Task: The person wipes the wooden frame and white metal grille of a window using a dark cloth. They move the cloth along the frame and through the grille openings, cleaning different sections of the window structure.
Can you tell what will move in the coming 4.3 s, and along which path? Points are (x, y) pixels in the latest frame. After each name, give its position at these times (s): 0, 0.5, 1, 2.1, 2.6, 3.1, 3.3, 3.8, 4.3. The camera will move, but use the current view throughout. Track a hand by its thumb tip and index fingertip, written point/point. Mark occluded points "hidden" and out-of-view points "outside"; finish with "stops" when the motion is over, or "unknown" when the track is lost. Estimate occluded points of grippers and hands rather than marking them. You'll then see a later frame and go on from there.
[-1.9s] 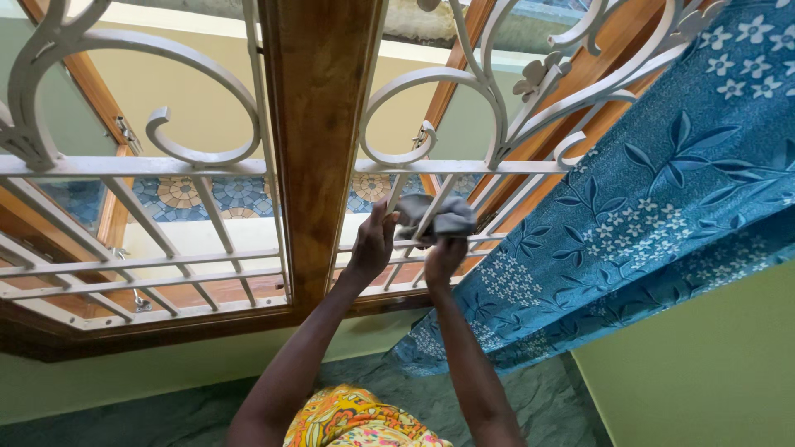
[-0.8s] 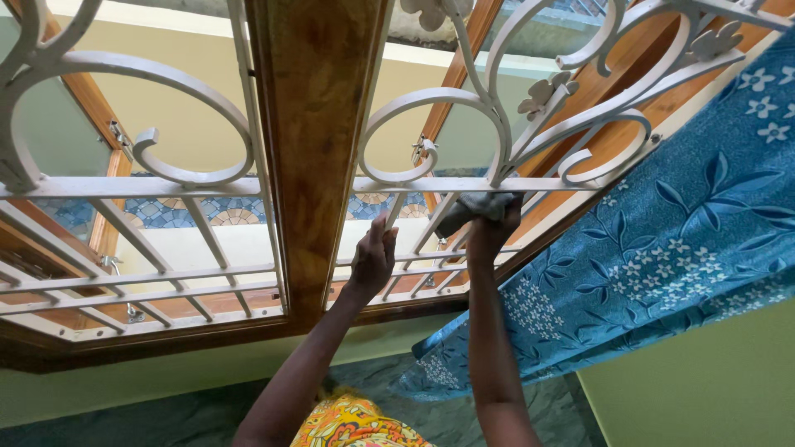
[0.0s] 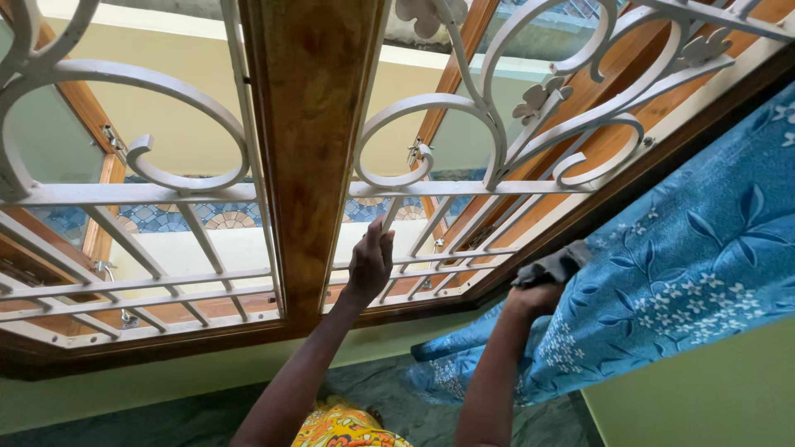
dark grey cloth: (553, 266) (524, 209) (487, 251) (309, 275) (306, 248) (280, 142) (263, 47) (244, 35) (292, 216)
blue floral curtain: (665, 286) (636, 370) stops
left hand: (390, 233)/(385, 217) (390, 231)/(383, 213) (391, 235)/(384, 212) (334, 294)/(333, 298) (346, 252)/(340, 218) (346, 161)/(333, 106) (346, 88)/(323, 12) (357, 54)/outside (334, 227)/(325, 194)
right hand: (568, 258)/(564, 248) (521, 200)/(530, 192) (489, 256)/(495, 246) (338, 249)/(343, 237) (301, 294)/(327, 243) (283, 196)/(333, 121) (281, 115)/(340, 27) (289, 49)/outside (287, 249)/(323, 203)

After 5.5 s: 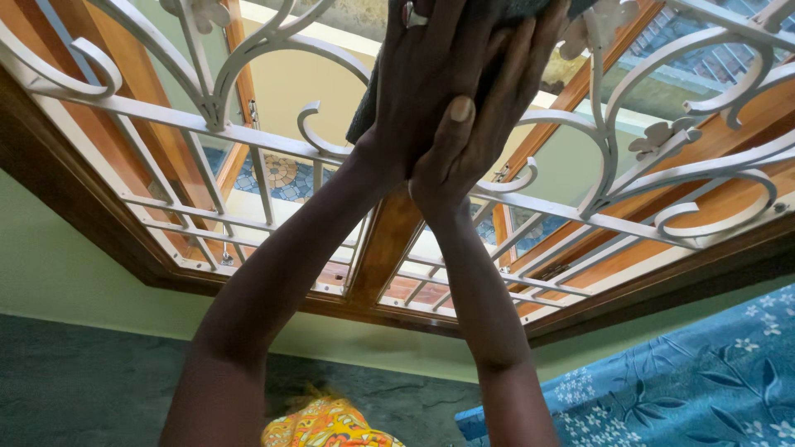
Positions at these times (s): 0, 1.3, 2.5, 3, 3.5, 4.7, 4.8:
dark grey cloth: (435, 43) (382, 243) (397, 94) (401, 100) (370, 246) (389, 89) (377, 102)
left hand: (514, 60)/outside (385, 260)/(377, 229) (499, 127)/(450, 50) (444, 179)/(405, 131) (393, 278)/(376, 247) (503, 113)/(447, 36) (486, 122)/(429, 53)
right hand: (469, 110)/(525, 42) (380, 268)/(398, 239) outside (422, 101)/(456, 61) (364, 247)/(388, 229) (456, 5)/outside (449, 14)/outside

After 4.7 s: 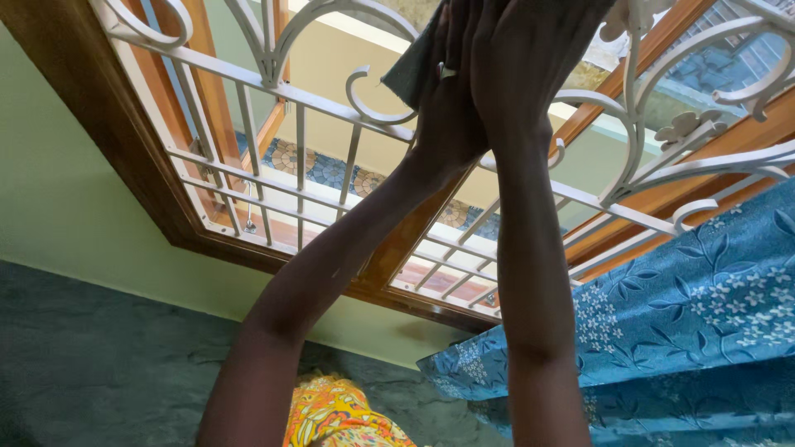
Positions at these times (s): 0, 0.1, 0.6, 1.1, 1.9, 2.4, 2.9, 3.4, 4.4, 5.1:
dark grey cloth: (425, 62) (414, 73) (400, 151) (371, 236) (388, 174) (361, 252) (333, 281) (369, 231) (394, 181) (405, 181)
left hand: (521, 91)/(481, 18) (506, 98)/(465, 31) (427, 200)/(407, 162) (353, 265)/(355, 238) (352, 190)/(342, 178) (344, 184)/(340, 177) (343, 185)/(337, 175) (346, 186)/(341, 175) (411, 244)/(416, 210) (430, 228)/(437, 171)
right hand: outside outside (405, 155)/(434, 126) (371, 240)/(392, 224) (391, 166)/(444, 166) (369, 242)/(408, 255) (354, 274)/(386, 284) (368, 225)/(417, 236) (397, 192)/(427, 165) (459, 201)/(481, 193)

